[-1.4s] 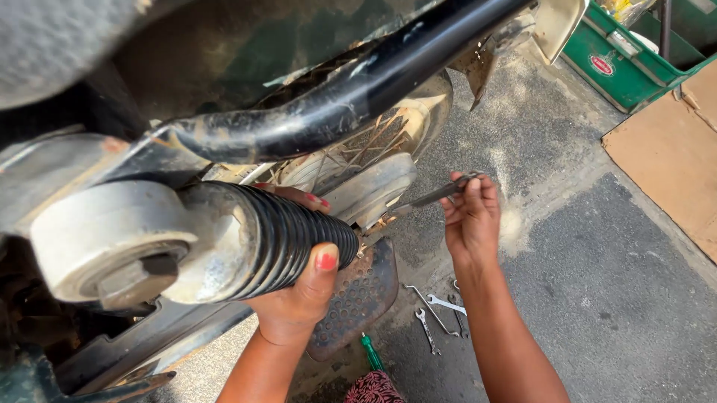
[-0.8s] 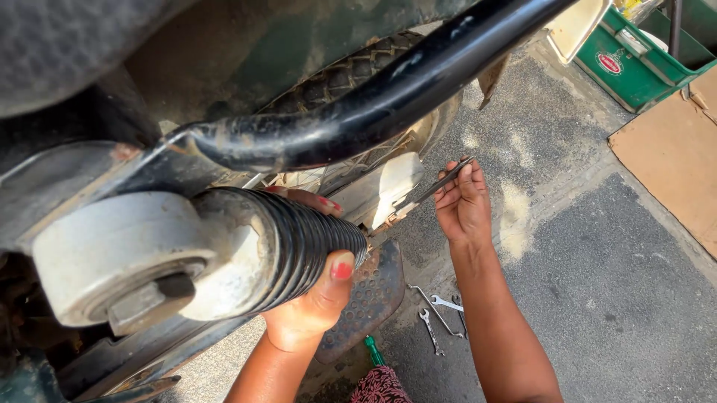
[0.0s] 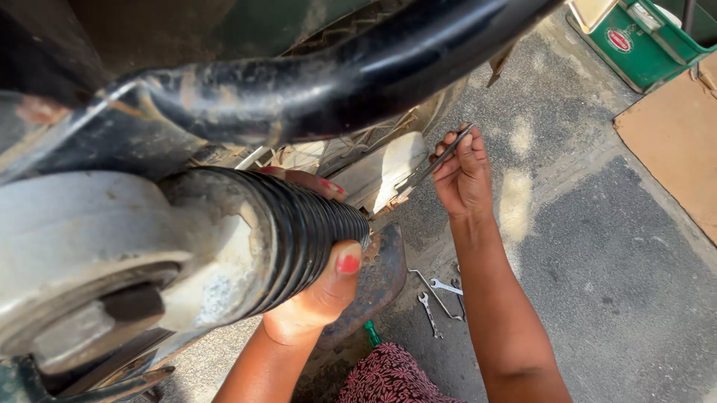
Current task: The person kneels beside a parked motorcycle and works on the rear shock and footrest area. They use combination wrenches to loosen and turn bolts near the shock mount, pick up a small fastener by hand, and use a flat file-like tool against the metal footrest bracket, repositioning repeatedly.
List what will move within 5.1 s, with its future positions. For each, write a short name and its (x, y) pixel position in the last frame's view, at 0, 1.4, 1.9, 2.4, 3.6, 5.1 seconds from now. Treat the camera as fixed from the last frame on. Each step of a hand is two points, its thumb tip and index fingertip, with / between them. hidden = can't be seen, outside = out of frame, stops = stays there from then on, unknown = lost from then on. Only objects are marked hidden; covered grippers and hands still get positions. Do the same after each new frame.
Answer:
flat dark metal wrench: (434, 165) (430, 186) (450, 207) (440, 213) (463, 262) (449, 240)
left hand: (357, 250)/(284, 169) (331, 248)/(246, 177) unknown
right hand: (466, 138)/(464, 131) (462, 166)/(450, 162) (492, 181)/(474, 179) (460, 209)/(450, 194) (499, 260)/(495, 249) (485, 216)/(472, 216)

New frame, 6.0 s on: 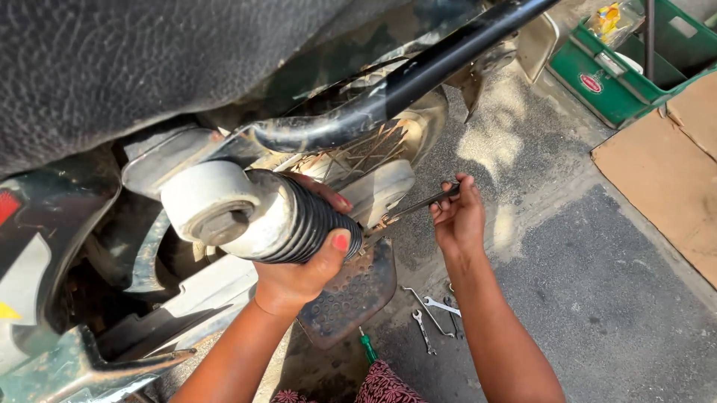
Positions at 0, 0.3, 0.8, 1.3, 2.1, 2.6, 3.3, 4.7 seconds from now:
flat dark metal wrench: (425, 203) (420, 195) (424, 189) (429, 198) (422, 197) (393, 216) (423, 198) (422, 197)
right hand: (472, 179)/(459, 179) (463, 169)/(448, 170) (451, 165)/(440, 162) (467, 177)/(457, 177) (459, 173)/(447, 171) (386, 218)/(389, 208) (465, 173)/(452, 174) (462, 173)/(451, 176)

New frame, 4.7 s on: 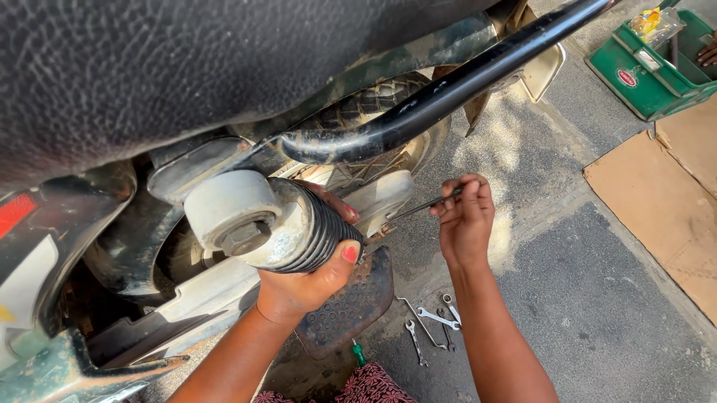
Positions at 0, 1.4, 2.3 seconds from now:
right hand: (470, 183)/(458, 185) (412, 201)/(410, 196) (467, 190)/(452, 191)

